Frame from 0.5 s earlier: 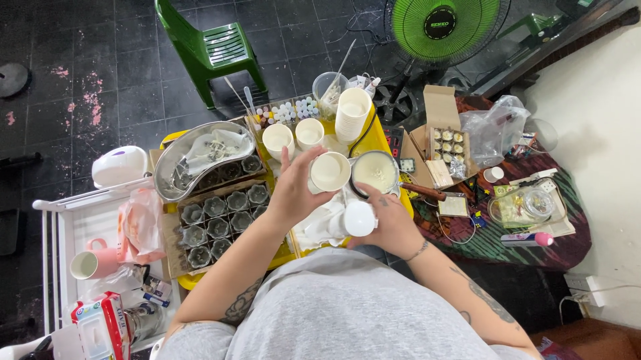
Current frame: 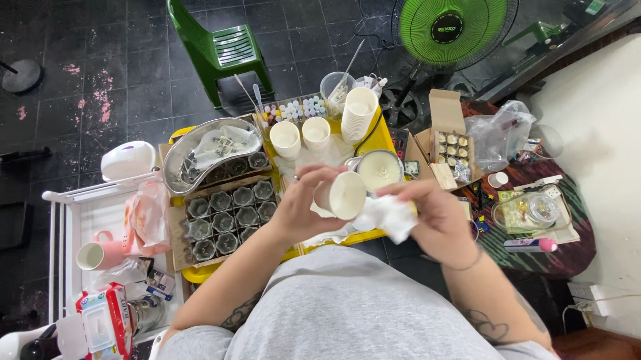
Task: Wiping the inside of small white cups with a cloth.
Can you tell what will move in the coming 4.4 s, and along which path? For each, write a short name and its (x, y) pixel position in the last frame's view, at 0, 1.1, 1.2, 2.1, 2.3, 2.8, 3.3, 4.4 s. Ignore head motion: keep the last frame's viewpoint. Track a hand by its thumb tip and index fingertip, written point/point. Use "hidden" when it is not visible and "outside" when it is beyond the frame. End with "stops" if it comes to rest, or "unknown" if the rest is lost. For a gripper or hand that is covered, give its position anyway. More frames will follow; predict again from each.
small white cup: (342, 195) (318, 207) (319, 203) (312, 200) (315, 181) (310, 210) (305, 213) (318, 207)
white wiping cloth: (388, 216) hidden hidden hidden hidden hidden (303, 211) (317, 216)
left hand: (351, 220)/(336, 173) (299, 189)/(314, 185) (302, 193)/(314, 182) (282, 173)/(322, 181) (310, 204)/(298, 163) (290, 183)/(321, 194) (282, 175)/(312, 189) (290, 183)/(318, 190)
right hand: (401, 220)/(400, 201) (321, 243)/(311, 221) (317, 235)/(314, 211) (332, 220)/(315, 214) (318, 211)/(311, 188) (331, 230)/(306, 227) (307, 261)/(293, 235) (320, 221)/(311, 210)

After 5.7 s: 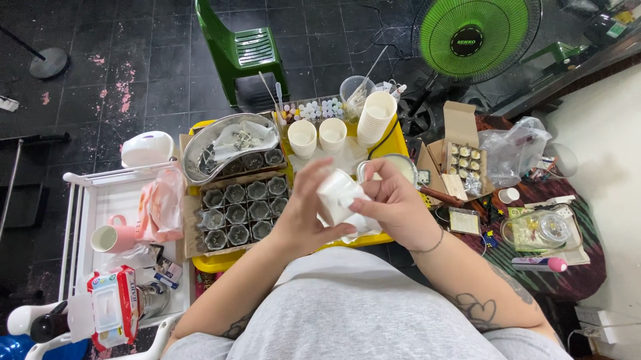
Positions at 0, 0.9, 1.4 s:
white wiping cloth: (361, 212) (352, 197) (368, 206)
left hand: (356, 229)/(330, 172) (345, 208)/(331, 175) (350, 222)/(341, 180)
right hand: (357, 201)/(365, 180) (388, 191)/(360, 188) (346, 220)/(353, 178)

